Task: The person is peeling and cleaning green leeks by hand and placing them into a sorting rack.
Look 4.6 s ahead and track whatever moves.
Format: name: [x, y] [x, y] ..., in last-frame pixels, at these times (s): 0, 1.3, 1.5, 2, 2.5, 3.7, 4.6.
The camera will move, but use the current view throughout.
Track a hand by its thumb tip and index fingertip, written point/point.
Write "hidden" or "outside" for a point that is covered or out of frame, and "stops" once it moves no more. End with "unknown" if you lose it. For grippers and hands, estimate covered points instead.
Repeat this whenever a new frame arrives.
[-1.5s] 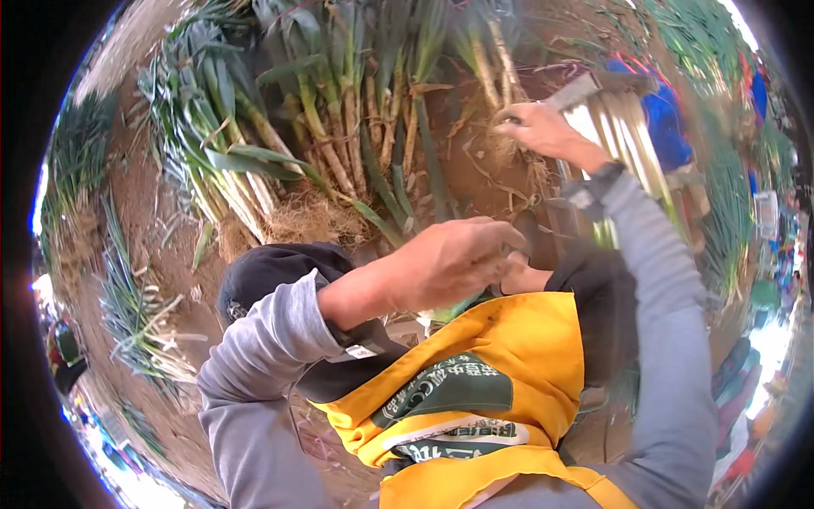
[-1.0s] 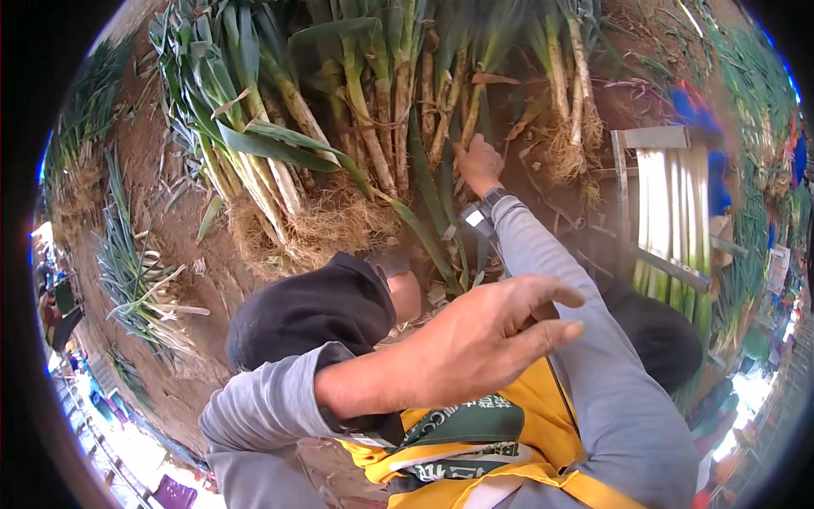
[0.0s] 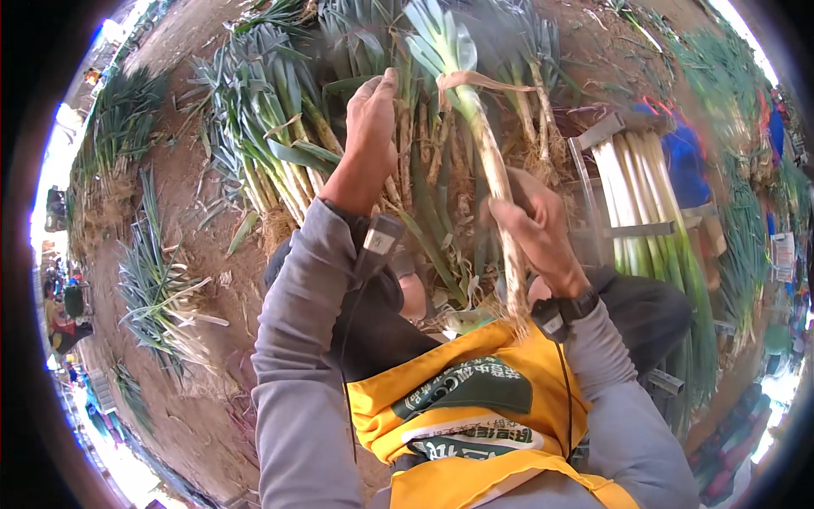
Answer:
leek with long white stalk: [474, 117] [404, 98] [392, 81] [340, 92] [398, 77] [388, 101] [418, 105]
left hand: [392, 66]/[402, 71] [417, 61]/[397, 30] [406, 66]/[385, 38] [321, 56]/[299, 41] [404, 46]/[364, 22] [367, 47]/[362, 36] [398, 49]/[414, 49]
right hand: [496, 203]/[487, 183] [439, 139]/[442, 119] [447, 151]/[453, 128] [497, 252]/[499, 246] [443, 122]/[442, 99] [467, 171]/[466, 155] [450, 140]/[450, 119]

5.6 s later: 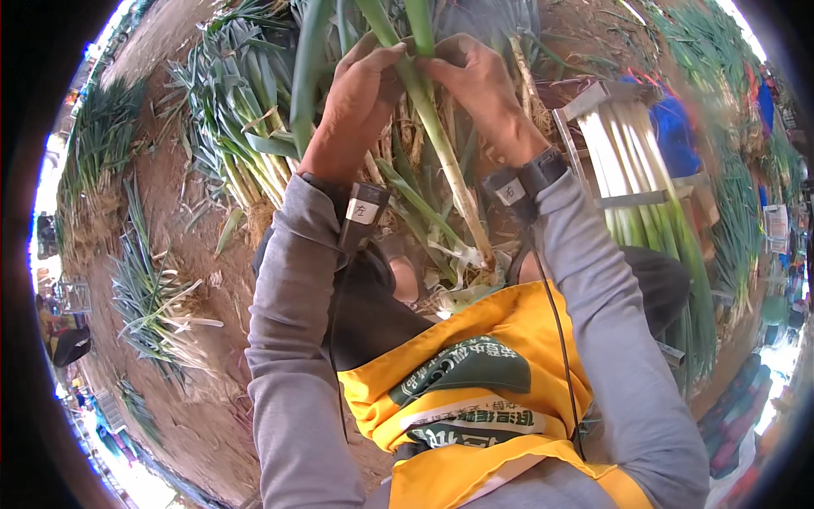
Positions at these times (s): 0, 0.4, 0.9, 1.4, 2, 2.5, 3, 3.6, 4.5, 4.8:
leek with long white stalk: [415, 87] [359, 87] [350, 93] [367, 91] [323, 102] [309, 113] [262, 141] [311, 143] [317, 77] [429, 55]
left hand: [395, 46]/[403, 30] [340, 48]/[338, 25] [321, 25]/[330, 15] [342, 20]/[347, 13] [260, 26]/[253, 20] [223, 54]/[217, 55] [185, 119]/[182, 114] [237, 101]/[237, 101] [230, 73]/[242, 66] [368, 40]/[383, 36]
right hand: [416, 62]/[425, 55] [462, 126]/[461, 121] [468, 209]/[470, 197] [396, 146]/[386, 124] [443, 258]/[446, 247] [436, 230]/[442, 191] [389, 238]/[380, 222] [464, 294]/[464, 279] [439, 208]/[441, 190] [496, 63]/[474, 59]

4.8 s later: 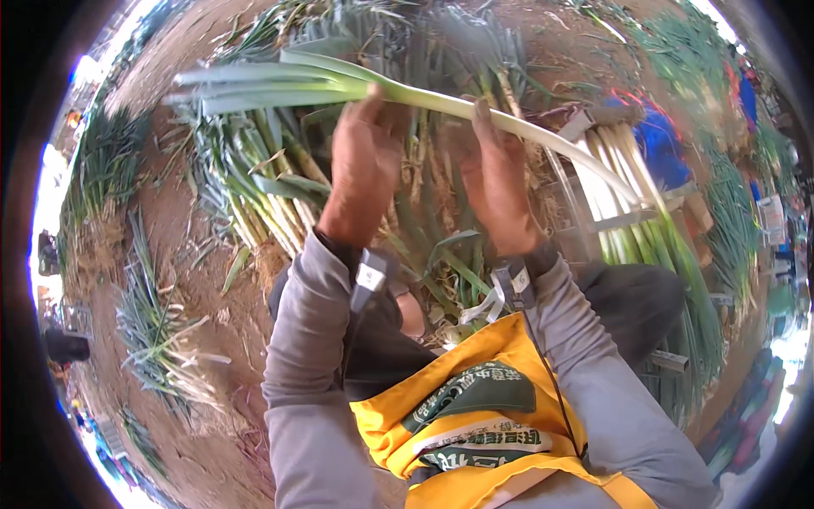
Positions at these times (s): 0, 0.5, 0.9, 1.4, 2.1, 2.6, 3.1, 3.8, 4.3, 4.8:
leek with long white stalk: [426, 99] [745, 140] [728, 251] [663, 222] [652, 194] stops
leek with dirty skin and bushy roots: hidden hidden hidden hidden hidden [420, 137] [420, 137] [441, 157] [410, 145] [406, 119]
left hand: [371, 88]/[384, 84] [468, 139]/[475, 142] [461, 133]/[470, 135] [497, 147]/[499, 151] [498, 122]/[502, 126] [359, 86]/[381, 77] [297, 111]/[318, 95] [342, 89]/[356, 83] [359, 132]/[354, 130] [391, 80]/[399, 82]
right hand: [486, 106]/[466, 102] [741, 118]/[727, 116] [733, 261]/[734, 256] [662, 230]/[667, 231] [669, 220]/[668, 211] [485, 158]/[486, 155] [411, 184]/[419, 191] [450, 209]/[453, 210] [475, 224]/[450, 225] [468, 208]/[460, 197]

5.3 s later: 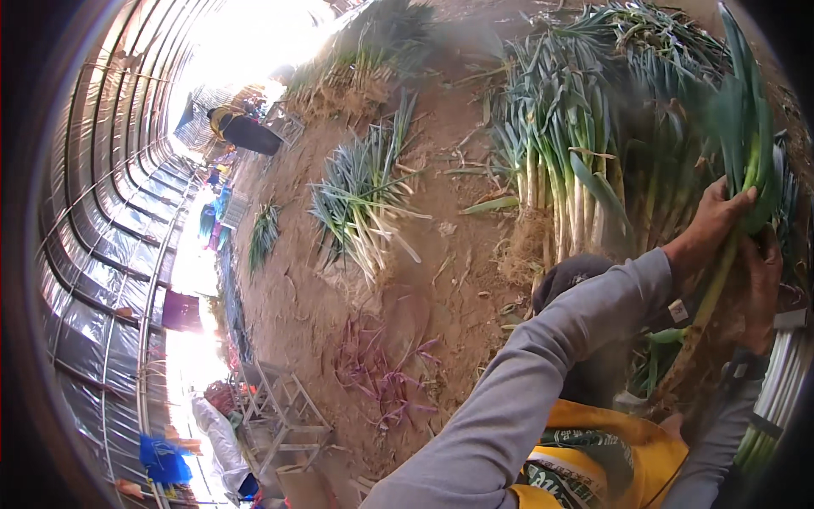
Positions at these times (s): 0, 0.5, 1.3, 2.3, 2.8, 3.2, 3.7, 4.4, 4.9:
leek with dirty skin and bushy roots: [740, 223] [689, 178] [702, 211] [726, 228] [717, 216] [678, 168] [651, 165] [633, 192] [616, 149]
left hand: [754, 193]/[755, 186] [700, 147]/[706, 142] [727, 162]/[724, 150] [744, 180]/[752, 172] [736, 165]/[737, 163] [673, 101]/[675, 102] [642, 116]/[643, 109] [583, 140]/[584, 128] [592, 109]/[591, 108]
right hand: [749, 237]/[743, 218] [722, 304]/[724, 295] [707, 260]/[725, 242] [728, 246]/[732, 233] [739, 270]/[737, 268] [723, 310]/[717, 310] [663, 363]/[660, 369] [659, 345]/[663, 348] [720, 368]/[710, 373]

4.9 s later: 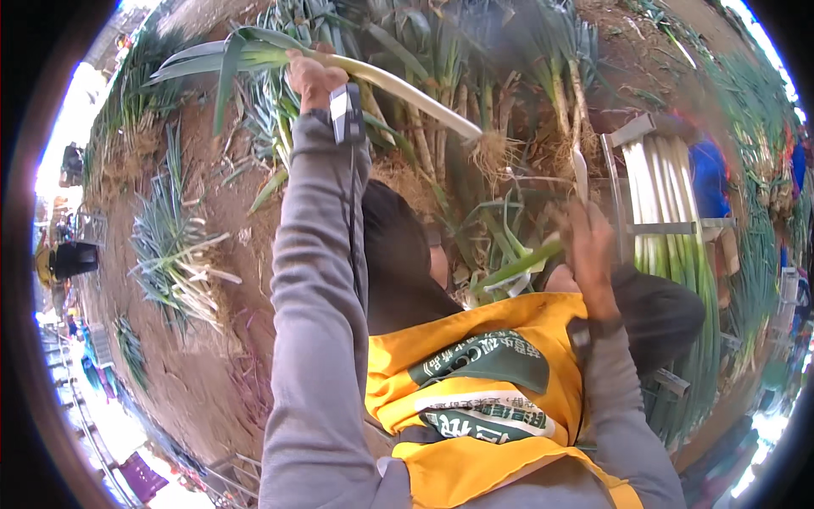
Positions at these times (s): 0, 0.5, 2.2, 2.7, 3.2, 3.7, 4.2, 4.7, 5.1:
leek with dirty skin and bushy roots: [356, 69] [363, 39] [421, 60] [401, 69] [359, 67] [369, 99] [360, 67] [455, 46] [552, 40]
pink plastic tie string: hidden hidden [486, 65] [414, 136] [433, 101] [455, 91] [445, 103] [496, 63] [563, 54]
left hand: [314, 44]/[316, 44] [327, 20]/[336, 17] [407, 18]/[386, 10] outside [279, 25]/[246, 31] [302, 52]/[300, 45] [323, 60]/[300, 54] [390, 30]/[427, 26] [507, 45]/[519, 48]
right hand: [571, 209]/[564, 219] [485, 266]/[482, 250] [527, 172]/[527, 155] [526, 261]/[531, 250] [513, 251]/[522, 242] [504, 251]/[503, 240] [575, 304]/[571, 291] [558, 91]/[536, 83] [626, 69]/[611, 63]

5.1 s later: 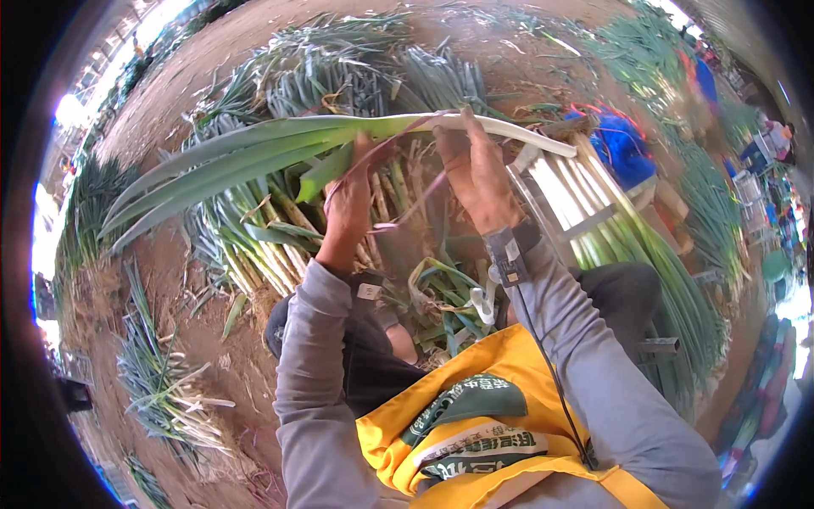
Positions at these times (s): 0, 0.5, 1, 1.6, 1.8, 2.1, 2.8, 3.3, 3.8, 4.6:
leek with dirty skin and bushy roots: [394, 125] [489, 109] [721, 136] [689, 242] [636, 249] [606, 227] [599, 221] stops
unpeeled leek with brownish stalk: hidden hidden hidden hidden hidden hidden hidden [400, 176] [400, 176] [368, 163]
pink plastic tie string: [413, 127] [407, 120] [317, 162] [463, 251] [452, 248] [440, 210] [450, 225] [349, 263] [289, 462] hidden
left hand: [365, 143]/[378, 139] [383, 164]/[400, 134] [224, 177]/[242, 166] [437, 236]/[439, 233] [415, 211]/[415, 212] [419, 213]/[424, 209] [415, 224]/[426, 209] [227, 227]/[227, 216] [301, 463]/[301, 461] [322, 446]/[323, 443]
right hand: [470, 112]/[456, 112] [571, 93]/[565, 96] [739, 142]/[739, 140] [679, 227]/[679, 215] [620, 236]/[626, 229] [595, 227]/[593, 213] [598, 246]/[596, 236] [607, 151]/[602, 145] [426, 247]/[426, 240] [395, 202]/[399, 208]

